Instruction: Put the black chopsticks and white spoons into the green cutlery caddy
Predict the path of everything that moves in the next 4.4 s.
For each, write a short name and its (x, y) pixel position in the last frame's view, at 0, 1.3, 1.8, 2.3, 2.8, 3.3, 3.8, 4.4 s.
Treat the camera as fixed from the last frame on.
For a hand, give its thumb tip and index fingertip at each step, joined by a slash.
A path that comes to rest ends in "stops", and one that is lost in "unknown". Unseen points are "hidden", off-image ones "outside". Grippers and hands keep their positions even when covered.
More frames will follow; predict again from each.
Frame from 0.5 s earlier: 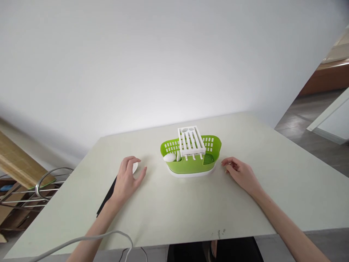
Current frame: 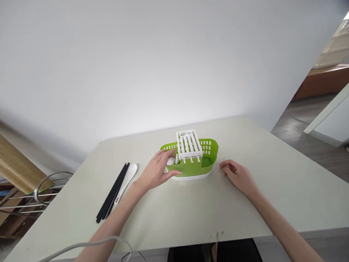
white spoon: (177, 159) (175, 156) (174, 150) (173, 147) (131, 131) (135, 166) (132, 180) (130, 192)
white spoon: (171, 161) (168, 158) (168, 153) (166, 151) (128, 136) (135, 175) (137, 180) (138, 184)
left hand: (181, 173)/(178, 151) (175, 159)/(176, 156) (174, 153)/(173, 152) (173, 149)/(170, 141) (112, 128)/(105, 128) (140, 157)/(137, 153) (149, 166)/(148, 162) (149, 167)/(148, 165)

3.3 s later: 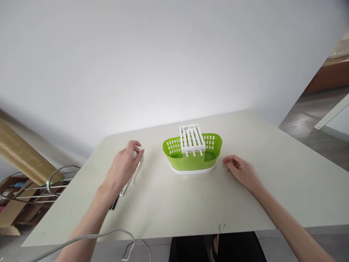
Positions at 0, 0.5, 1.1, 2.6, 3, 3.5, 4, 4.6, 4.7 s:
green cutlery caddy: (193, 154) (193, 154) (193, 154) (193, 154) (193, 154) (182, 142) (149, 136) (141, 136) (140, 135)
white spoon: (137, 160) (135, 173) (134, 185) (143, 152) (136, 175) stops
white spoon: (138, 167) (140, 173) (141, 177) (143, 175) stops
left hand: (142, 151)/(140, 147) (151, 160)/(150, 157) (151, 162)/(150, 159) (149, 147)/(149, 147) (202, 156)/(202, 136) (184, 139)/(180, 127) (145, 131)/(141, 123) (136, 132)/(131, 124) (135, 132)/(130, 124)

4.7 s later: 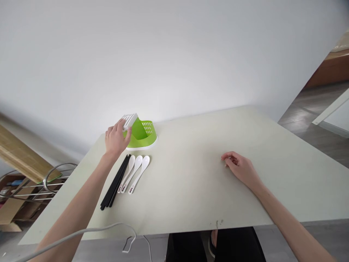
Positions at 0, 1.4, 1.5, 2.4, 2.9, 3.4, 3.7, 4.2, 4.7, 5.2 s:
left hand: (131, 129)/(126, 121) (188, 161)/(177, 166) (188, 161)/(177, 166) (184, 166)/(175, 166) (184, 165)/(175, 165) (184, 165)/(175, 166) (184, 166)/(176, 166) stops

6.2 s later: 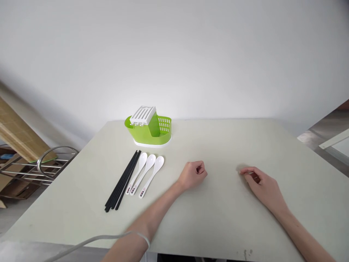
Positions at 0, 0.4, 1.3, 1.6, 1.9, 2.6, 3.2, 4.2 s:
green cutlery caddy: (149, 129) (149, 129) (152, 130) (164, 129) (182, 131) (203, 138) (211, 133) (209, 133)
left hand: (202, 174)/(197, 173) (203, 176)/(196, 174) (202, 175)/(197, 172) (202, 175)/(196, 174) (202, 176)/(197, 175) (197, 164)/(198, 163) (199, 168)/(202, 164) (160, 159)/(161, 146)
right hand: (246, 175)/(242, 174) (209, 150)/(205, 149) (174, 149)/(166, 137) (189, 149)/(179, 137) (207, 154)/(197, 141) (229, 164)/(223, 145) (235, 162)/(236, 139) (245, 159)/(240, 150)

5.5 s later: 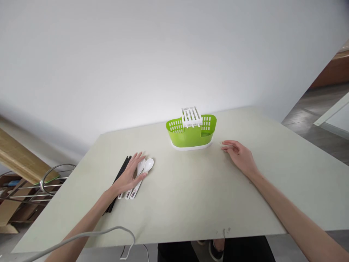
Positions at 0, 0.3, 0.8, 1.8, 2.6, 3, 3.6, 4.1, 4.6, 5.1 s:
bunch of black chopsticks: (120, 175) (120, 175) (120, 175) (120, 175) (136, 194) (173, 202) (178, 193) stops
white spoon: (122, 194) (131, 194) (166, 195) (204, 177) stops
white spoon: (137, 175) (136, 192) (170, 194) (211, 178) stops
white spoon: (143, 176) (148, 173) (181, 175) (218, 179) stops
left hand: (146, 174)/(146, 156) (155, 174)/(155, 156) (181, 168)/(185, 157) (171, 154)/(170, 145) (146, 168)/(146, 157) (179, 171)/(176, 158) (159, 152)/(160, 149) (158, 151)/(151, 160) stops
right hand: (229, 149)/(224, 144) (229, 149)/(224, 144) (228, 149)/(224, 146) (228, 150)/(223, 145) (228, 151)/(223, 148) (228, 151)/(223, 148) (228, 151)/(224, 149) (228, 151)/(224, 150) stops

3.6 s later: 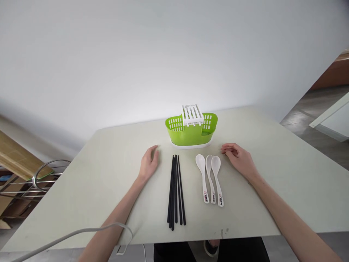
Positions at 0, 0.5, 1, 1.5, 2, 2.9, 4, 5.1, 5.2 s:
left hand: (157, 151)/(158, 147) (156, 149)/(149, 158) (158, 150)/(150, 159) (158, 150)/(151, 159) (159, 150)/(152, 159) (160, 150)/(153, 159) (164, 153)/(156, 160) (174, 168)/(171, 166) (174, 168)/(171, 166)
right hand: (227, 151)/(223, 148) (227, 151)/(223, 150) (227, 152)/(223, 151) (227, 153)/(223, 151) (227, 152)/(223, 151) (233, 173)/(231, 169) (230, 175)/(228, 172) stops

